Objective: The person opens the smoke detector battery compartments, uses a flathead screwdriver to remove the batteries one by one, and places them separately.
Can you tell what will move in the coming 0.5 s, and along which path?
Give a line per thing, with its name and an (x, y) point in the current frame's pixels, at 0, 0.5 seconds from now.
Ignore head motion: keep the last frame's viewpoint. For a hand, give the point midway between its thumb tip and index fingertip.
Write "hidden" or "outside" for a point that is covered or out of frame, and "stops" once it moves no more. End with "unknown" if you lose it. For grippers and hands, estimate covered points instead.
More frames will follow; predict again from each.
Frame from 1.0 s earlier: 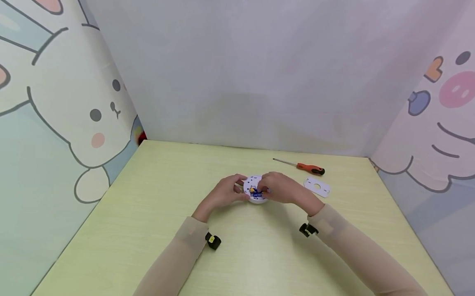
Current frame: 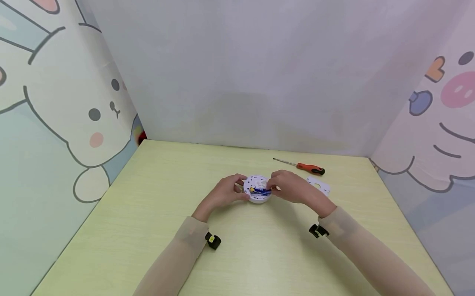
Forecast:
blue and gold battery: (267, 192) (289, 183)
right hand: (270, 194) (293, 187)

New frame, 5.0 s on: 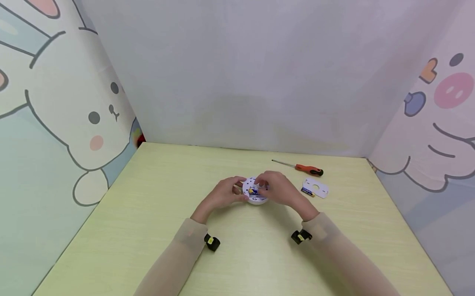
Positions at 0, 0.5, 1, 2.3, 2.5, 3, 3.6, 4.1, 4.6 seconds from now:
blue and gold battery: (255, 192) (257, 190) (256, 190) (281, 176) (290, 177) (303, 188) (304, 192) stops
right hand: (257, 190) (256, 194) (254, 194) (279, 180) (289, 182) (303, 192) (306, 195) (312, 189) (321, 184)

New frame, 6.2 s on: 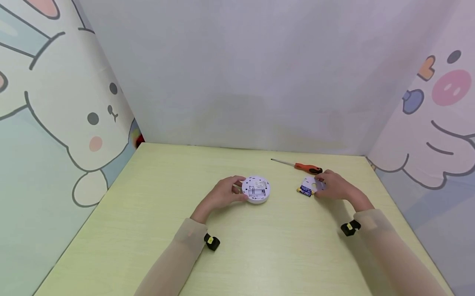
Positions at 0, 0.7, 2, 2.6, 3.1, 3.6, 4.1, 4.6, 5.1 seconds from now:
white plastic cover plate: (315, 186) (314, 185) (294, 172) (281, 175) stops
right hand: (318, 189) (318, 188) (296, 175) (283, 178) stops

